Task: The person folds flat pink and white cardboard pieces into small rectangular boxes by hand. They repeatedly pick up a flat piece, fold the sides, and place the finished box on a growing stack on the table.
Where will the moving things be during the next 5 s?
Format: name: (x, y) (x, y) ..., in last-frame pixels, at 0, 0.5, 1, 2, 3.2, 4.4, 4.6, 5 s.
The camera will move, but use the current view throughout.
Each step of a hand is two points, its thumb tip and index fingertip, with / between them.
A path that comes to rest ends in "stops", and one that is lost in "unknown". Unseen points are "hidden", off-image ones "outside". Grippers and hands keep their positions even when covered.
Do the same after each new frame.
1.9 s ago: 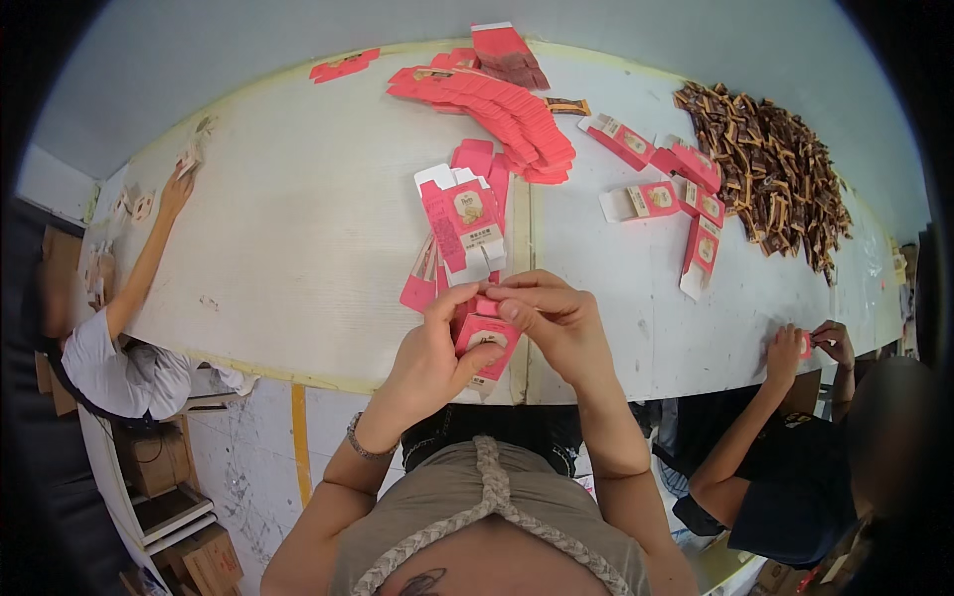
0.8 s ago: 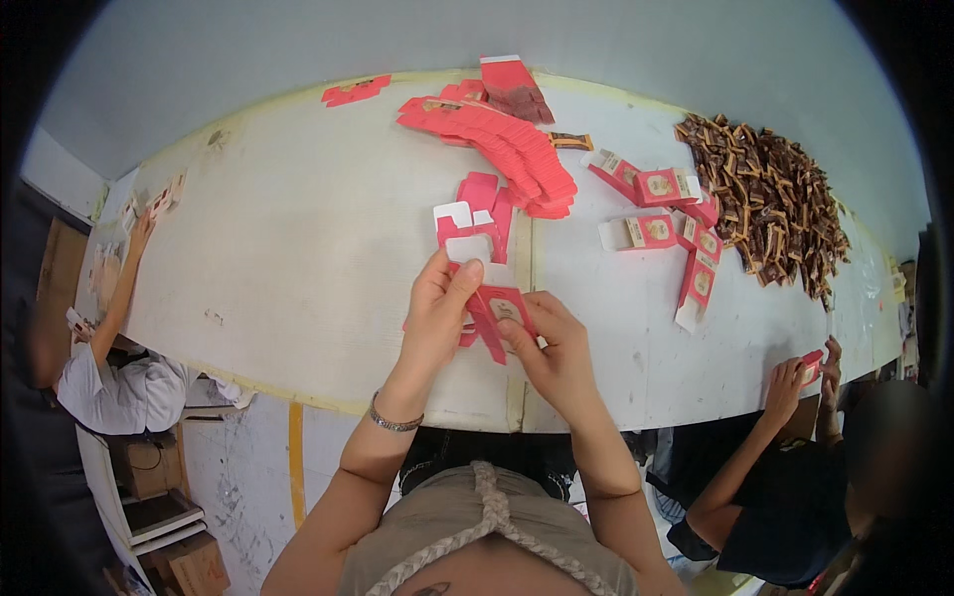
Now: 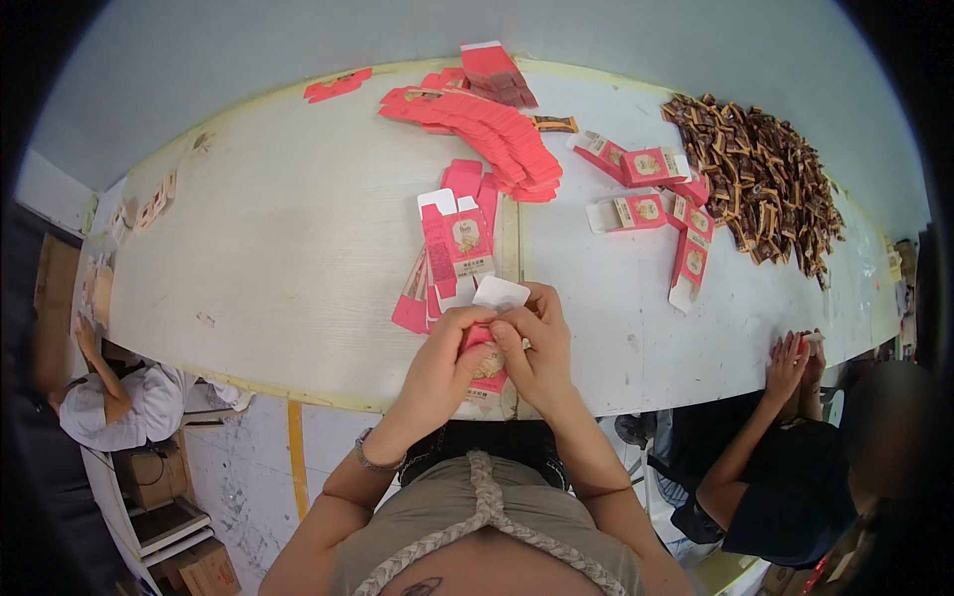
pink and white carton: (486, 350) (489, 375) (626, 280) (789, 346) (789, 346) (789, 346) (789, 346) hidden
pink and white carton: (461, 241) (461, 241) (461, 241) (490, 303) (489, 380) (497, 345) (439, 295) (456, 247)
left hand: (484, 345)/(486, 309) (484, 368)/(471, 329) (481, 291)/(461, 251) (488, 330)/(479, 301) (472, 390)/(469, 380) (461, 340)/(466, 291) (413, 289)/(407, 246) (445, 239)/(423, 207)
right hand: (493, 326)/(502, 300) (503, 339)/(495, 328) (641, 292)/(657, 260) (489, 307)/(493, 306) (531, 294)/(524, 306) (646, 272)/(633, 283) (576, 417)/(576, 412) (477, 265)/(487, 256)

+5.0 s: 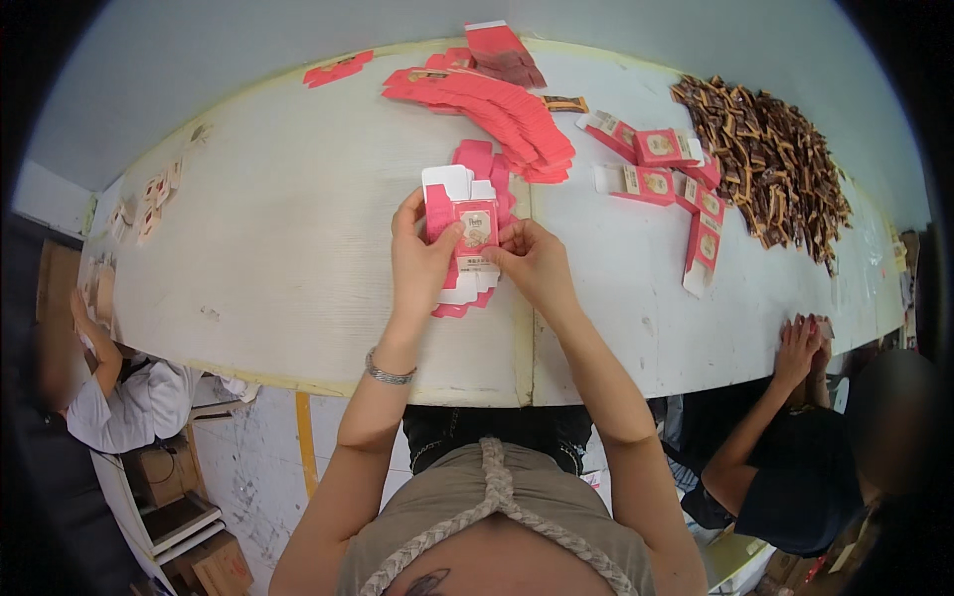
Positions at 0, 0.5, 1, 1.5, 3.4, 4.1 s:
pink and white carton: (468, 232) (476, 254) (489, 284) (478, 295) (639, 233) (665, 211)
pink and white carton: hidden hidden (464, 205) (464, 205) (471, 237) (465, 260)
left hand: (455, 224)/(431, 191) (441, 218)/(410, 187) (472, 265)/(450, 200) (483, 316)/(445, 259) (465, 262)/(429, 219) (426, 225)/(416, 200)
right hand: (488, 250)/(498, 240) (512, 279)/(515, 276) (488, 310)/(499, 255) (496, 302)/(495, 256) (650, 256)/(676, 233) (512, 275)/(509, 270)

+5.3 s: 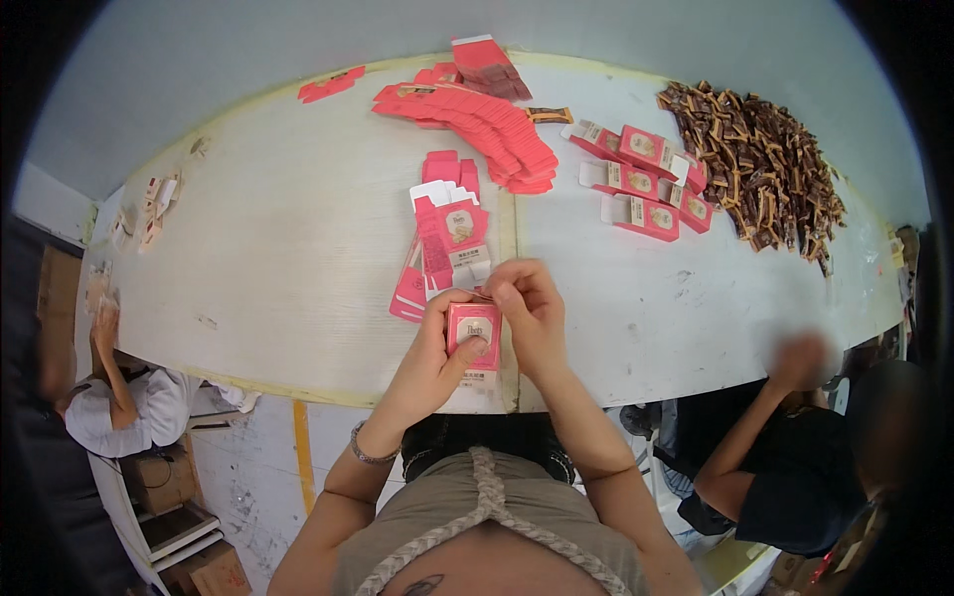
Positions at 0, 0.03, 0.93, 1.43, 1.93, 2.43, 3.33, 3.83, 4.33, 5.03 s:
pink and white carton: (474, 337) (472, 337) (573, 151) stops
pink and white carton: (455, 232) (455, 232) (454, 231) (456, 271) (469, 293) (458, 340) (582, 237) (635, 211) stops
pink and white carton: hidden hidden hidden (439, 214) (439, 214) (439, 214) (457, 233) (468, 221) (447, 225) (463, 305)
brown and gold candy bar: (549, 115) (549, 115) (549, 115) (549, 115) (549, 115) (549, 115) (549, 115) (569, 100) hidden hidden
left hand: (480, 343)/(469, 297) (477, 345)/(464, 297) (442, 264)/(419, 227) (419, 238)/(413, 209) (481, 312)/(438, 249) (466, 340)/(440, 298) (456, 262)/(438, 220) (469, 269)/(454, 221) (451, 265)/(404, 217) (434, 272)/(419, 228)
right hand: (492, 289)/(490, 292) (488, 293)/(483, 291) (493, 248)/(516, 219) (483, 290)/(488, 279) (469, 292)/(493, 254) (467, 309)/(460, 295) (537, 231)/(533, 215) (549, 114)/(557, 106) (483, 235)/(497, 224) (474, 323)/(477, 293)

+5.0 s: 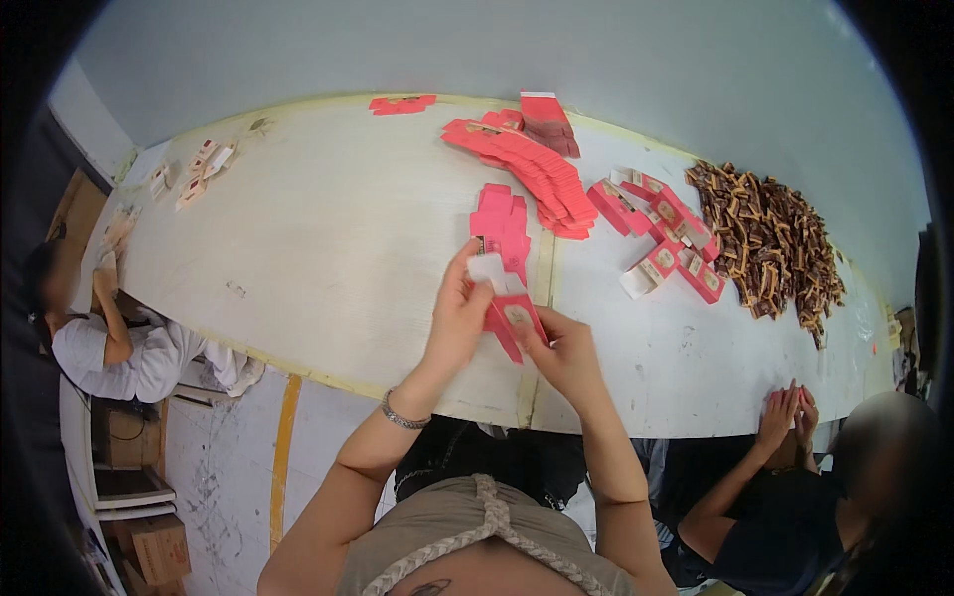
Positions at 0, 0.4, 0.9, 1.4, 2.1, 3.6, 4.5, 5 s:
pink and white carton: (510, 313) (505, 309) (486, 348) (493, 353) hidden (663, 216) stops
pink and white carton: (502, 241) (502, 241) (502, 241) (502, 241) (488, 246) (495, 323) (499, 358) (491, 378)
left hand: (485, 283)/(477, 244) (491, 317)/(469, 260) (488, 341)/(473, 317) (497, 356)/(484, 322) (507, 284)/(483, 246) (502, 389)/(511, 300) (494, 373)/(492, 332) (505, 388)/(480, 334)
right hand: (512, 334)/(517, 309) (507, 324)/(527, 287) (500, 325)/(507, 309) (508, 346)/(499, 323) (537, 278)/(547, 272) (495, 340)/(485, 323) (500, 351)/(499, 337) (502, 339)/(493, 330)

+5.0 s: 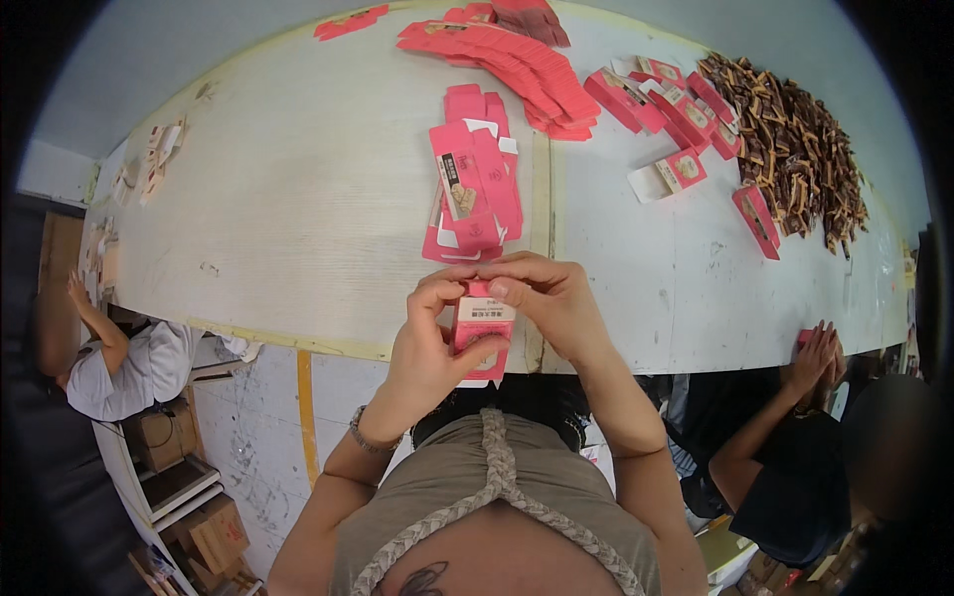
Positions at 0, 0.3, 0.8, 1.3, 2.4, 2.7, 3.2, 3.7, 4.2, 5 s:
pink and white carton: (481, 337) (482, 335) (703, 134) stops
pink and white carton: (464, 174) (464, 174) (461, 170) (404, 170) (498, 261) (497, 286) (491, 332) (495, 352) (751, 79) (751, 79)
pink and white carton: hidden hidden hidden (464, 167) (464, 167) (464, 167) (464, 167) (464, 167) (469, 166) (468, 264)
left hand: (503, 339)/(463, 280) (497, 340)/(472, 284) (472, 189)/(438, 151) (415, 194)/(407, 179) (477, 253)/(467, 199) (498, 294)/(477, 234) (494, 333)/(468, 271) (500, 333)/(497, 293) (466, 169)/(436, 141) (453, 249)/(443, 196)
right hand: (492, 283)/(480, 271) (499, 304)/(485, 285) (564, 204)/(587, 177) (518, 200)/(520, 195) (490, 282)/(517, 232) (501, 278)/(509, 248) (507, 289)/(495, 278) (522, 331)/(511, 305) (529, 246)/(541, 219) (468, 308)/(478, 241)

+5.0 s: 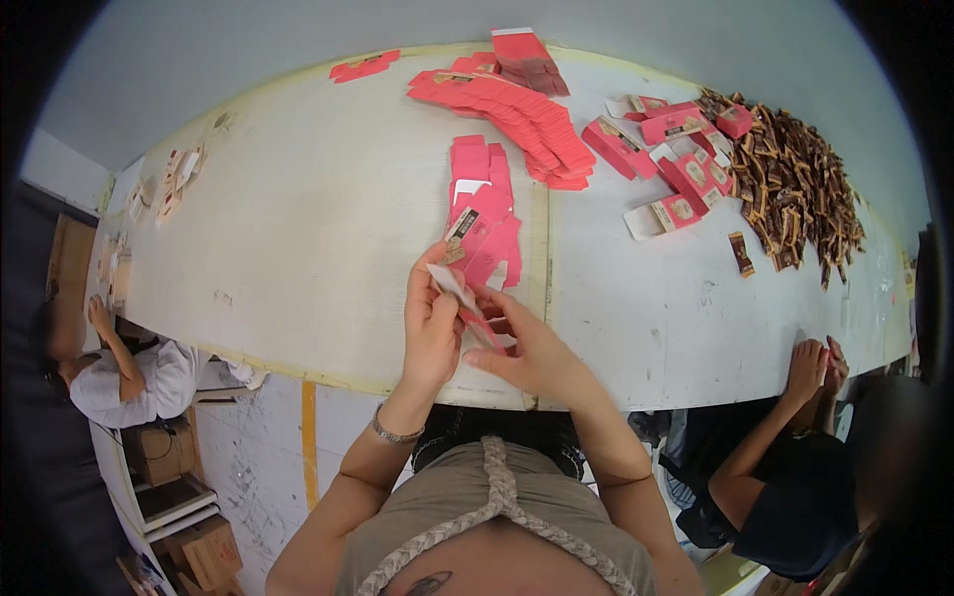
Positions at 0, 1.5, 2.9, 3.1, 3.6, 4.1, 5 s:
pink and white carton: (470, 310) (484, 360) (670, 182) stops
pink and white carton: (477, 238) (477, 238) (511, 252) (475, 250) (504, 309) (499, 333) (492, 377)
left hand: (457, 295)/(448, 245) (498, 368)/(472, 306) (489, 283)/(466, 241) (470, 295)/(477, 264) (510, 349)/(489, 270) (502, 344)/(473, 290) (494, 366)/(483, 314)
right hand: (470, 349)/(480, 288) (502, 323)/(493, 309) (518, 278)/(527, 259) (481, 322)/(488, 303) (512, 290)/(504, 295) (508, 322)/(509, 308) (514, 345)/(502, 320)

